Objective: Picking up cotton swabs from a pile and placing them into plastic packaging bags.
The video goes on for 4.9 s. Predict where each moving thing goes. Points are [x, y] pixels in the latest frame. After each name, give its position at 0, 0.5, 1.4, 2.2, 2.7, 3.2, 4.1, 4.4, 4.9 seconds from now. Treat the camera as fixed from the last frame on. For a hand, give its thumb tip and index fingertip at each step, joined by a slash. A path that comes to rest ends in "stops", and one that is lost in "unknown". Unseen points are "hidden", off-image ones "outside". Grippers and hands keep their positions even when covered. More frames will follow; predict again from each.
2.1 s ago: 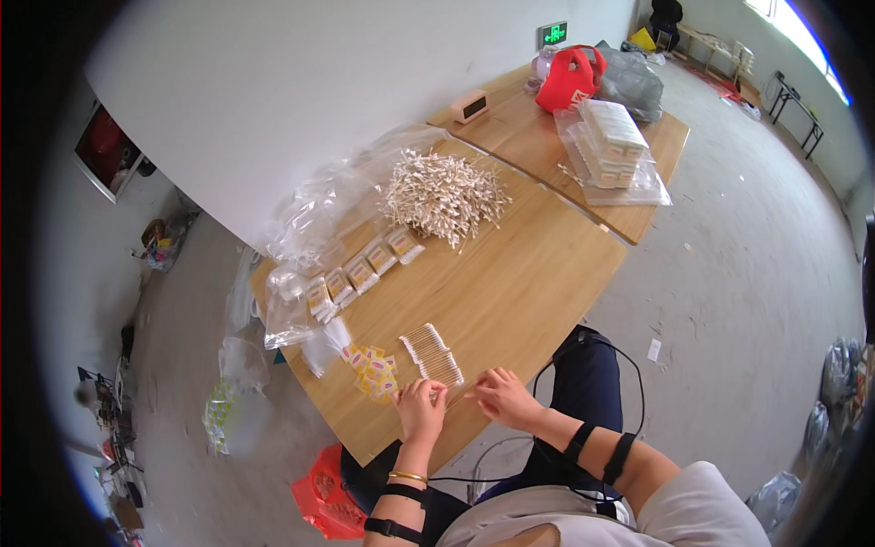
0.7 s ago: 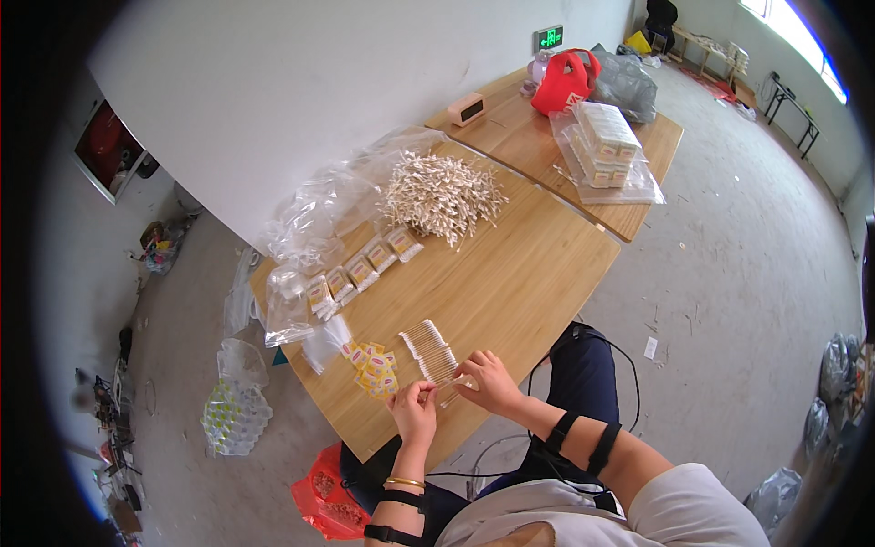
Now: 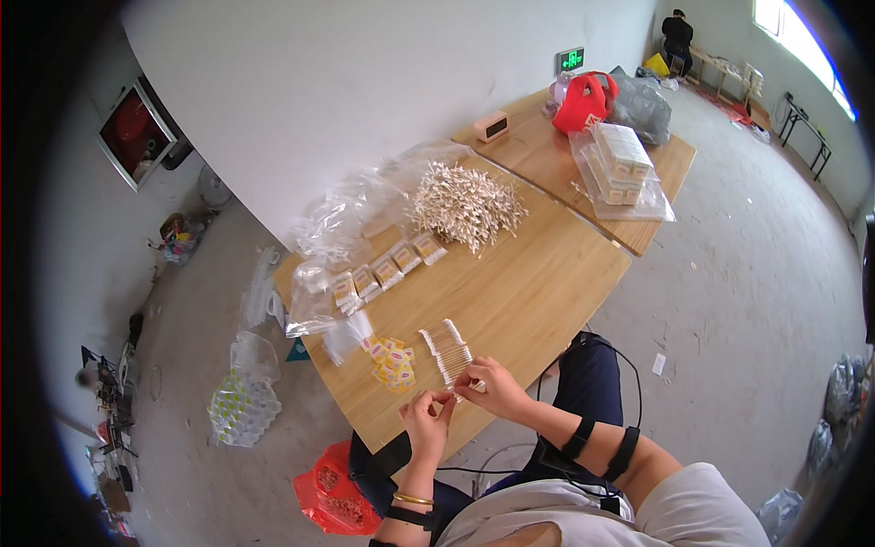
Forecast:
bunch of wooden cotton swabs: [455, 362] [455, 362] [455, 362] [455, 362] [455, 362] [455, 362] [455, 362] [451, 366] [466, 383]
left hand: [452, 398]/[446, 401] [449, 393]/[444, 394] [472, 400]/[464, 388] [344, 488]/[361, 503] [301, 500]/[289, 500] [437, 439]/[416, 421] [468, 412]/[441, 384] [485, 413]/[458, 385] [492, 399]/[461, 372]
right hand: [458, 392]/[461, 386] [502, 353]/[505, 357] [470, 388]/[464, 396] [519, 347]/[511, 353] [523, 341]/[516, 347] [493, 371]/[487, 371] [488, 374]/[485, 366] [474, 371]/[458, 357] [478, 373]/[465, 364]

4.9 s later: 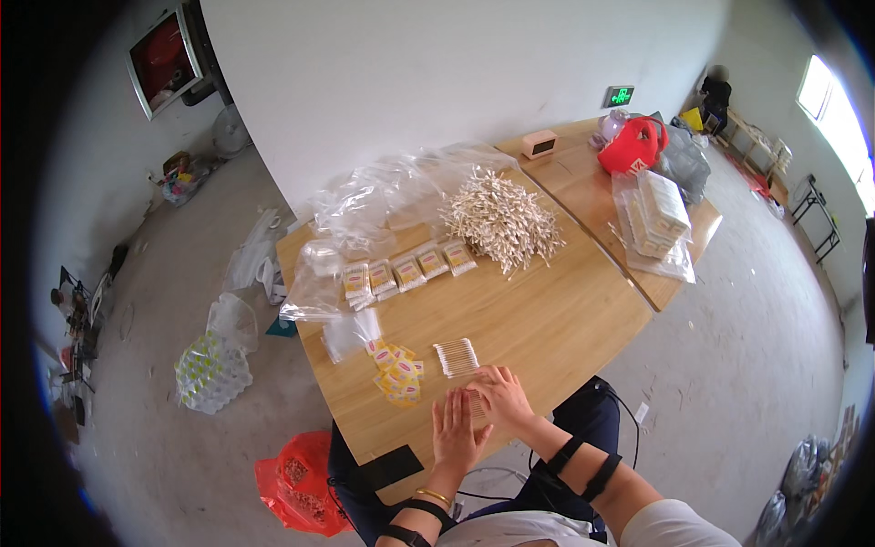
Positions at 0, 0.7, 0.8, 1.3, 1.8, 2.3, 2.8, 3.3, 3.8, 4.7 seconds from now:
left hand: [491, 426]/[464, 393] [487, 427]/[463, 395] [487, 427]/[463, 395] [474, 423]/[440, 392] [474, 421]/[446, 390] [476, 421]/[462, 390] [475, 404]/[461, 375] [473, 418]/[460, 391] [467, 426]/[435, 395] [484, 425]/[460, 391]
right hand: [482, 397]/[471, 385] [484, 395]/[475, 374] [486, 395]/[476, 374] [475, 427]/[484, 384] [463, 428]/[473, 384] [462, 426]/[472, 384] unknown

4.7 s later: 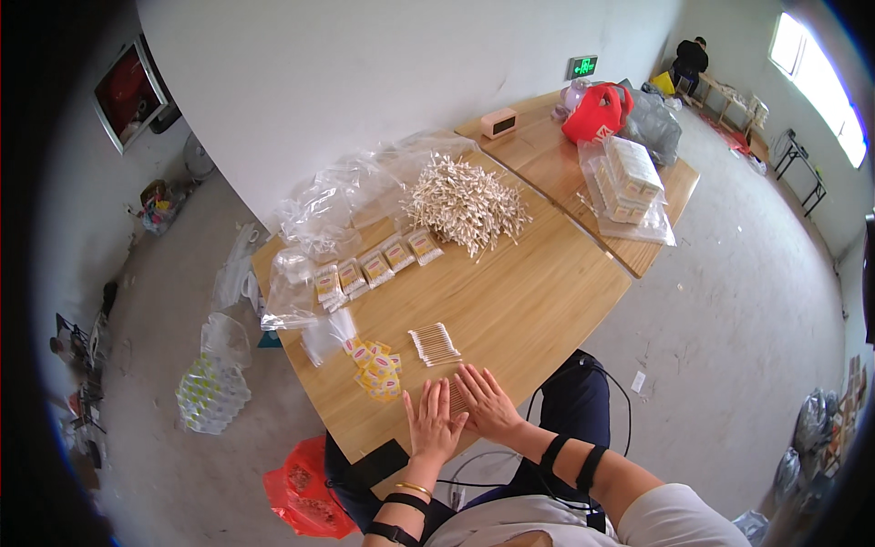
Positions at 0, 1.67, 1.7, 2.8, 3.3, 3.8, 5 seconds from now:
yellow paper label: hidden [373, 366] [373, 365] [440, 401] [437, 400] [446, 395] [446, 395]
small clear plastic bag: hidden hidden hidden hidden hidden [317, 349] [368, 440]
left hand: [468, 413]/[442, 380] [383, 369]/[367, 365] [382, 369]/[367, 366] [434, 395]/[426, 392] [375, 395]/[370, 396] [323, 362]/[312, 369] [397, 477]/[387, 471]

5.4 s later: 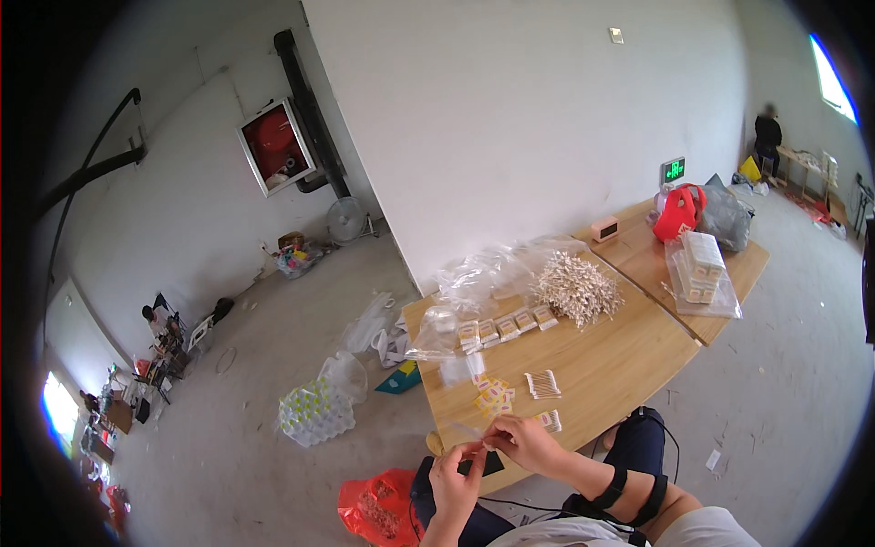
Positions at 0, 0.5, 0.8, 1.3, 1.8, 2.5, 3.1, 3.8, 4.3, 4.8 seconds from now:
small clear plastic bag: [468, 436] [468, 455] [463, 461] [455, 453] [460, 474] [425, 495] [444, 483] [447, 485] [461, 474] [449, 479]
left hand: [486, 452]/[478, 447] [475, 455]/[468, 458] [469, 462]/[466, 465] [481, 472]/[444, 433] [483, 494]/[466, 452] [436, 503]/[421, 486] [456, 496]/[444, 470] [460, 497]/[444, 474] [486, 482]/[463, 450] [560, 441]/[542, 415]
right hand: [489, 443]/[489, 438] [475, 459]/[479, 452] [468, 468]/[476, 460] [476, 458]/[489, 455] [475, 478]/[481, 477] [501, 455]/[502, 463] [513, 449]/[513, 459] [527, 449]/[525, 458] [555, 433]/[556, 434] [554, 453]/[562, 417]

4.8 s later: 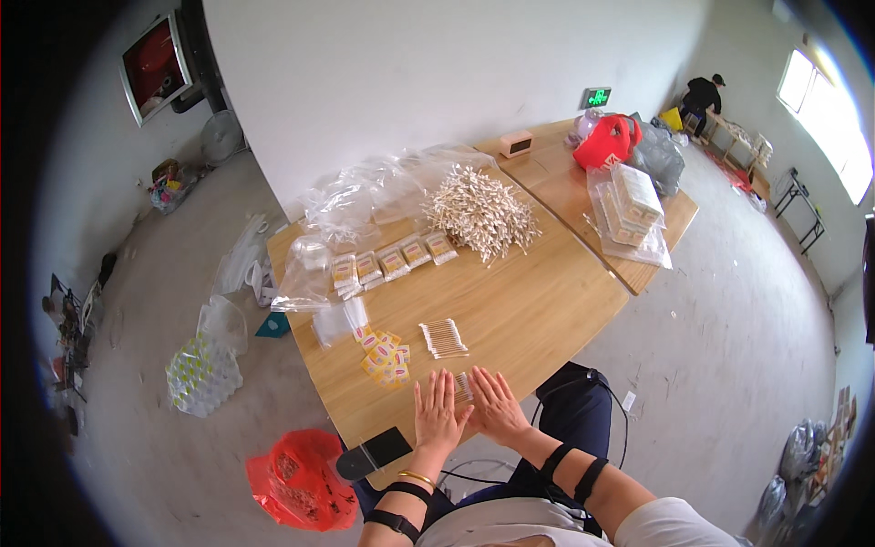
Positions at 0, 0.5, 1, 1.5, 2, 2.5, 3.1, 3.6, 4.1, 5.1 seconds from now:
bunch of wooden cotton swabs: [462, 388] [460, 402] [455, 404] [445, 401] [453, 403] [438, 410] [383, 446] [376, 452] [372, 454] [358, 465]
yellow paper label: hidden hidden hidden [443, 399] [440, 403] [436, 407] [380, 445] [376, 449] [371, 453] [357, 463]
left hand: [473, 405]/[447, 374] [470, 424]/[450, 388] [465, 425]/[445, 389] [459, 417]/[421, 390] [468, 419]/[440, 389] [408, 425]/[396, 411] [378, 453]/[369, 455] [372, 454]/[366, 459] [338, 454]/[348, 466] [394, 419]/[375, 406]
right hand: [467, 417]/[472, 376] [458, 424]/[461, 380] [453, 422]/[453, 382] [447, 419]/[450, 381] [451, 418]/[451, 380] [439, 429]/[443, 387] [392, 459]/[381, 427] [381, 472]/[372, 434] [390, 470]/[378, 425] [456, 361]/[450, 336]

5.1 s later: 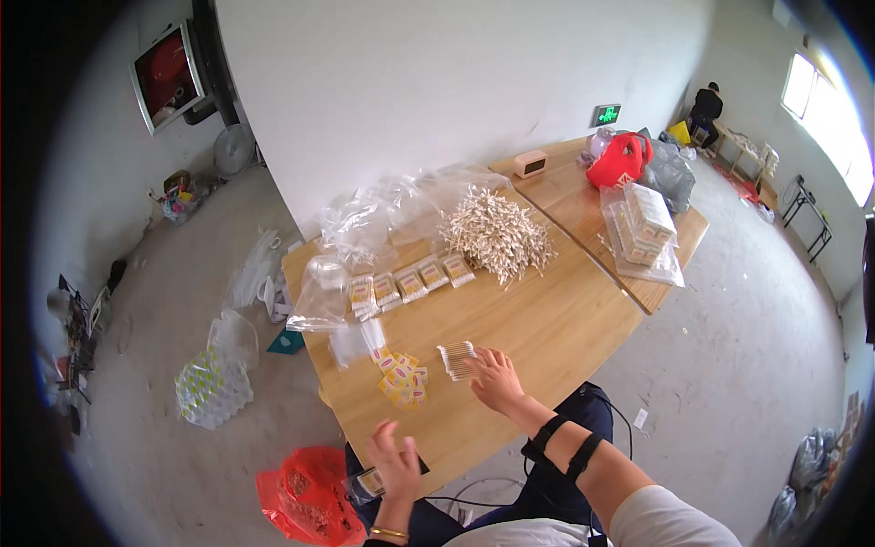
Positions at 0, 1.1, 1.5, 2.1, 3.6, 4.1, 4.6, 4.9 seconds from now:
bunch of wooden cotton swabs: [373, 481] [373, 481] [373, 481] [373, 481] [393, 477] [390, 476] [386, 476] [382, 481]
bunch of wooden cotton swabs: [459, 361] [471, 383] [473, 397] [465, 397] [405, 467] [397, 469] stops
yellow paper label: [372, 480] [372, 480] [372, 480] [372, 480] [391, 476] [388, 477] stops
small clear plastic bag: [362, 487] [362, 487] [362, 487] [362, 487] [385, 480] [384, 479] [381, 479] [376, 484]
left hand: [413, 439]/[394, 426] [481, 402]/[458, 373] [481, 414]/[456, 384] [479, 408]/[441, 381] [362, 460]/[373, 483] [361, 460]/[372, 483] [356, 461]/[366, 481] [345, 474]/[362, 484]
right hand: [474, 382]/[469, 357] [490, 380]/[479, 362] [476, 416]/[480, 377] [465, 413]/[471, 374] [420, 482]/[409, 445] [411, 488]/[400, 448] [398, 496]/[387, 453] [411, 490]/[401, 446]

